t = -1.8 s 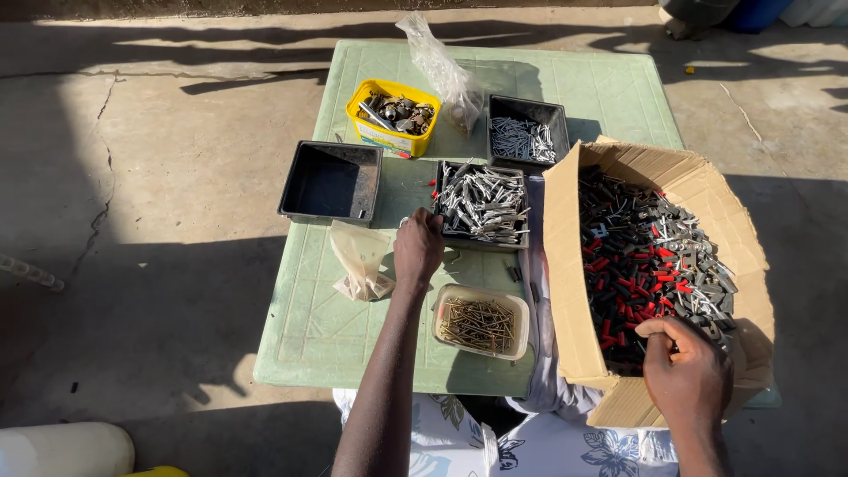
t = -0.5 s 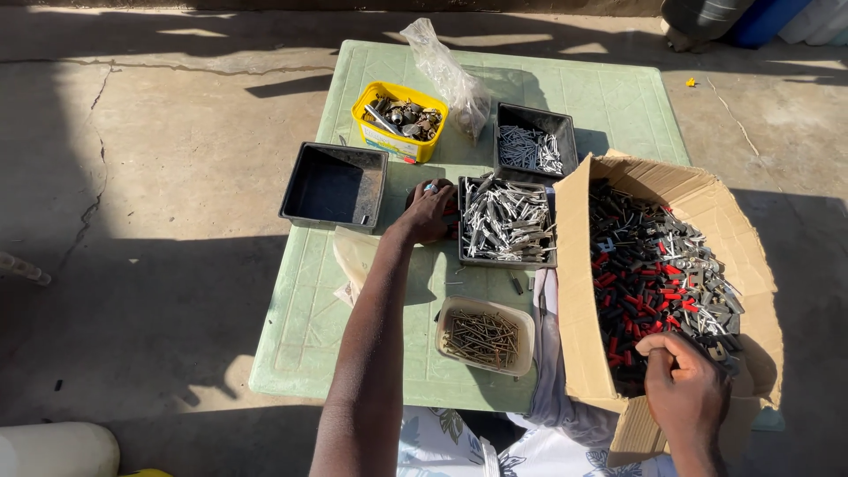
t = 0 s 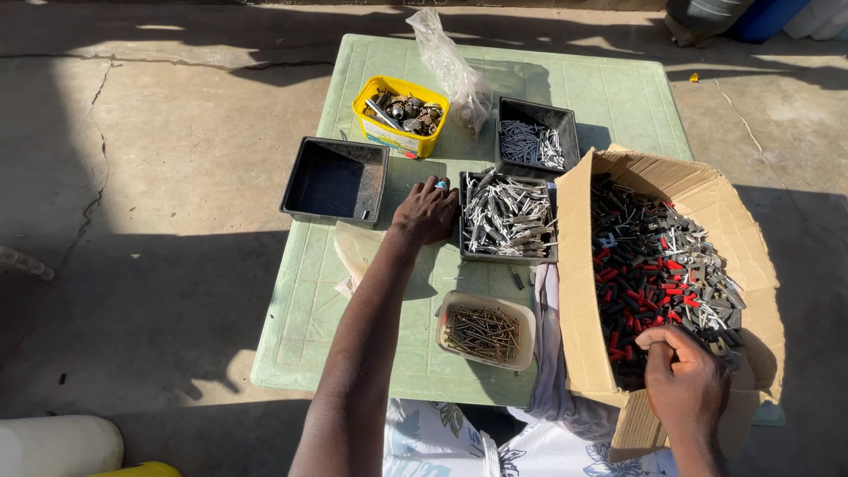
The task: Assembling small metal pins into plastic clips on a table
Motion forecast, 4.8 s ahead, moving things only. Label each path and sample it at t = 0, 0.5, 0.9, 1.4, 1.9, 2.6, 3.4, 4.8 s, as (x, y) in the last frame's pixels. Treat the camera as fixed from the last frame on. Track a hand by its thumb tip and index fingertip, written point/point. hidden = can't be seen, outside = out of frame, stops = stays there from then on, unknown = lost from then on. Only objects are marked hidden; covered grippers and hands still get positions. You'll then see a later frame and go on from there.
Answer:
red plastic clip: hidden hidden hidden hidden (529, 385) (517, 381) (517, 383) (489, 378)
left hand: (452, 220)/(454, 197) (449, 218)/(450, 212) (440, 264)/(444, 255) (433, 260)/(427, 285) (515, 386)/(529, 407) (526, 385)/(527, 401) (511, 395)/(519, 395) (485, 374)/(496, 384)
right hand: (655, 342)/(639, 337) (654, 342)/(637, 339) (656, 343)/(635, 339) (705, 361)/(676, 344) (540, 378)/(522, 371) (522, 381)/(517, 373) (525, 385)/(516, 378) (499, 383)/(492, 349)

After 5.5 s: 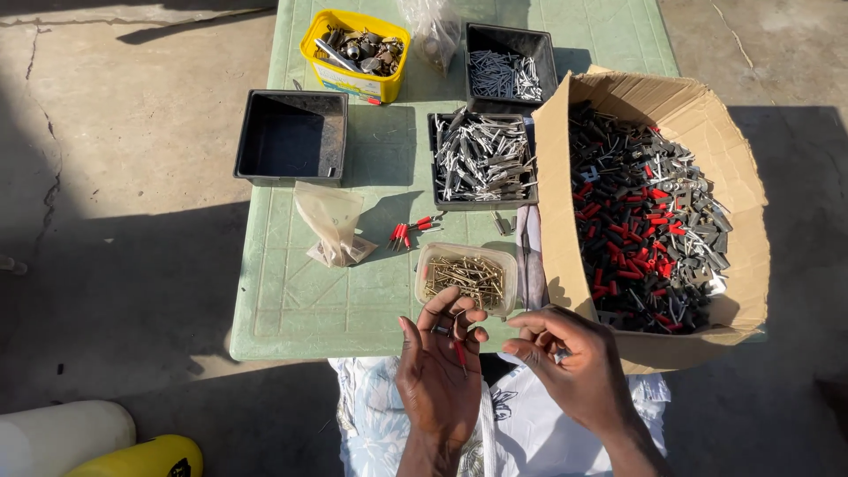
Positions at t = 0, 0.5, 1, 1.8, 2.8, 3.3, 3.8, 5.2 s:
red plastic clip: (460, 352) (490, 353) hidden hidden (498, 360) (501, 364) (597, 317) hidden
brass pin: (465, 372) (490, 334) (488, 330) (485, 323) (479, 339) (473, 354) hidden hidden
left hand: (403, 318)/(454, 288) (363, 326)/(397, 277) (481, 346)/(486, 356) (496, 338)/(487, 343) (481, 338)/(487, 346) (466, 349)/(470, 357) (403, 296)/(409, 304) (482, 329)/(488, 295)
right hand: (505, 346)/(507, 328) (530, 318)/(522, 310) (522, 366)/(508, 340) (498, 353)/(496, 362) (500, 342)/(509, 377) (506, 366)/(500, 378) (607, 331)/(586, 315) (505, 332)/(499, 333)

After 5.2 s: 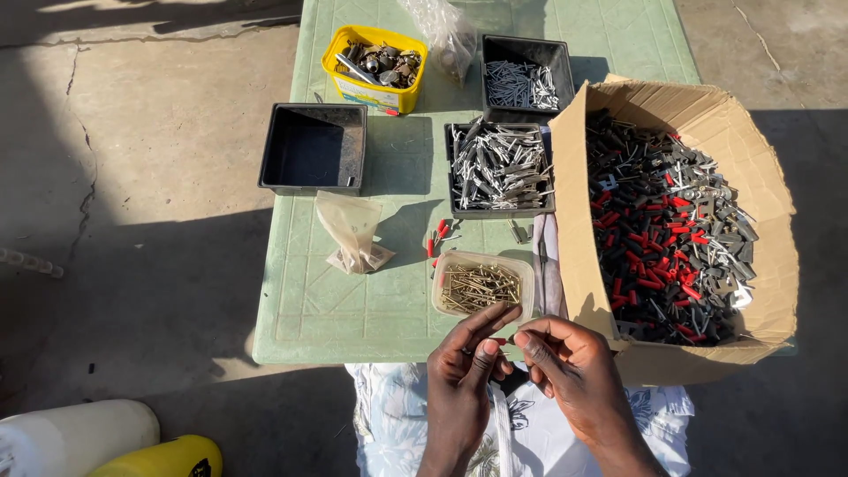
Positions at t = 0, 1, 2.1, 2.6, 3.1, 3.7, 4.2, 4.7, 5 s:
red plastic clip: hidden (518, 352) (513, 357) (526, 379) (531, 391) (534, 370) (556, 340) (665, 288) hidden
red plastic clip: hidden (475, 374) (474, 382) (482, 390) (492, 399) (499, 407) hidden hidden hidden
brass pin: hidden (522, 337) (521, 341) (542, 363) (545, 376) (552, 356) (532, 381) hidden hidden
left hand: (498, 337)/(503, 303) (520, 357)/(507, 353) (521, 368)/(513, 356) (513, 368)/(518, 348) (520, 396)/(517, 357) (541, 382)/(530, 374) (523, 380)/(524, 416) (449, 302)/(473, 301) (482, 338)/(493, 318)
right hand: (520, 340)/(514, 341) (518, 354)/(522, 361) (520, 355)/(520, 368) (527, 373)/(526, 371) (528, 386)/(525, 388) (551, 361)/(539, 364) (569, 336)/(555, 339) (681, 303)/(673, 282) (637, 318)/(625, 294)

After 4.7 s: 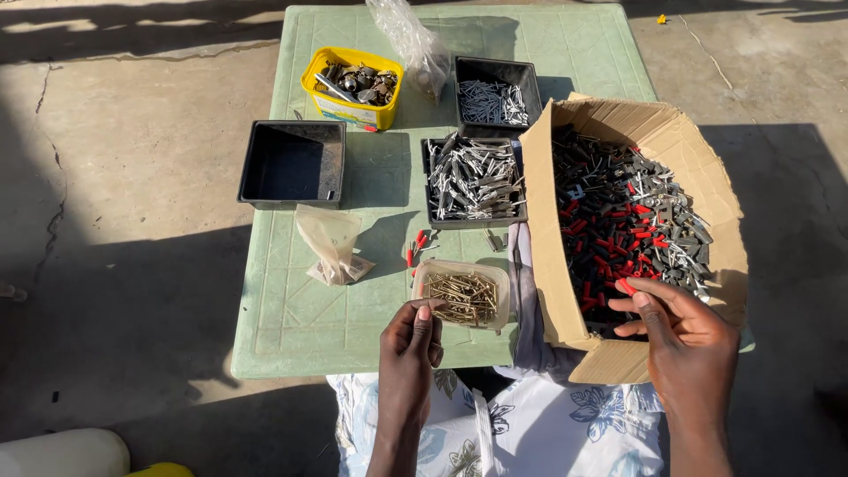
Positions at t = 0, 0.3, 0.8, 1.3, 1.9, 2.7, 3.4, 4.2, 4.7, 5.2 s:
red plastic clip: hidden hidden (477, 355) (497, 360) (496, 367) (495, 373) (609, 309) hidden hidden hidden
brass pin: hidden (471, 339) (493, 355) (509, 349) (502, 351) (499, 356) (456, 341) hidden hidden hidden
left hand: (427, 306)/(449, 304) (458, 338)/(469, 321) (476, 355)/(470, 361) (501, 366)/(486, 364) (504, 371)/(486, 375) (483, 379)/(471, 362) (445, 351)/(447, 348) (400, 287)/(417, 265) (417, 223)/(408, 227) (511, 356)/(513, 346)
right hand: (639, 300)/(632, 281) (600, 315)/(590, 293) (511, 354)/(500, 347) (504, 358)/(499, 368) (502, 362)/(505, 376) (516, 359)/(502, 371) (624, 305)/(614, 304) (655, 300)/(647, 292) (665, 303)/(659, 291) (527, 361)/(517, 345)

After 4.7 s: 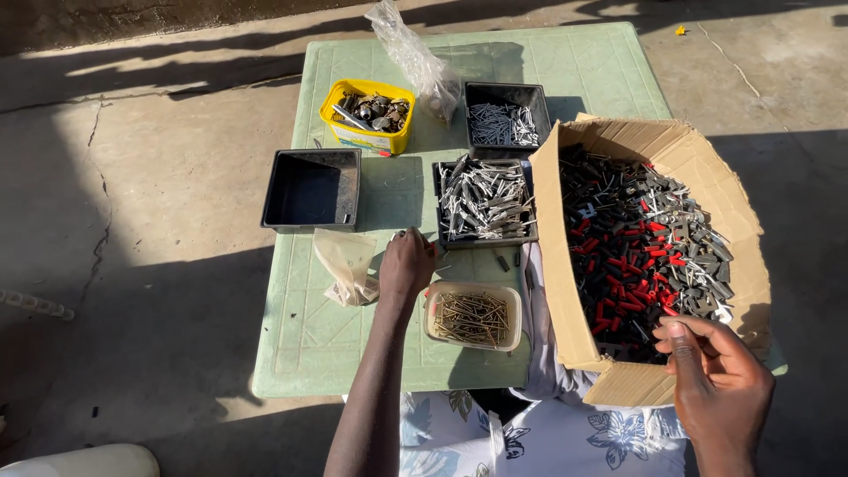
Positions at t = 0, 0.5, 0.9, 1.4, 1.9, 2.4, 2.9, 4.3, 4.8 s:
red plastic clip: hidden (522, 384) (520, 389) (508, 393) (518, 429) (575, 359) hidden hidden hidden
red plastic clip: hidden hidden hidden hidden hidden hidden (435, 263) (509, 388) (527, 401)
left hand: (427, 247)/(419, 251) (515, 383)/(516, 372) (513, 388)/(502, 384) (498, 381)/(498, 388) (506, 401)/(522, 418) (451, 325)/(460, 307) (435, 261)/(422, 262) (506, 370)/(499, 379) (504, 388)/(520, 399)
right hand: (675, 328)/(670, 315) (531, 388)/(521, 371) (522, 396)/(518, 385) (513, 393)/(510, 397) (513, 396)/(515, 417) (587, 356)/(569, 351) (693, 329)/(690, 315) (513, 390)/(512, 402) (541, 380)/(520, 385)

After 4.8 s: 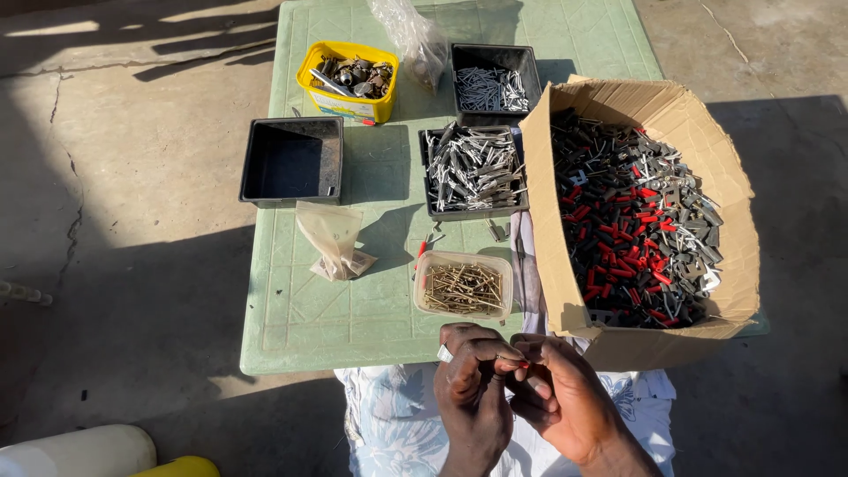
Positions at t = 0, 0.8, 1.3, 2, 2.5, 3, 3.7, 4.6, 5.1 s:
clear plastic tub of brass pins: (462, 286) (462, 286) (462, 286) (462, 286) (462, 286) (462, 286) (462, 286) (482, 294) (478, 289)
red plastic clip: (523, 364) (626, 300) hidden hidden hidden hidden hidden hidden hidden
red plastic clip: (423, 248) (423, 248) (427, 239) (490, 333) (501, 348) hidden hidden hidden hidden
red plastic clip: hidden hidden hidden hidden hidden hidden hidden (427, 260) (466, 298)
brass pin: hidden hidden hidden hidden (496, 331) (511, 376) hidden hidden hidden
left hand: (501, 352)/(518, 362) (397, 276)/(409, 264) (428, 241)/(419, 245) (487, 322)/(485, 335) (502, 332)/(496, 344) (495, 364)/(509, 371) (416, 281)/(408, 276) (423, 263)/(413, 261) (463, 301)/(469, 294)
right hand: (536, 345)/(516, 350) (643, 310)/(636, 288) (625, 314)/(617, 299) (495, 351)/(492, 351) (508, 351)/(506, 367) (509, 357)/(516, 370) (651, 279)/(649, 270) (642, 294)/(634, 283) (550, 325)/(538, 313)

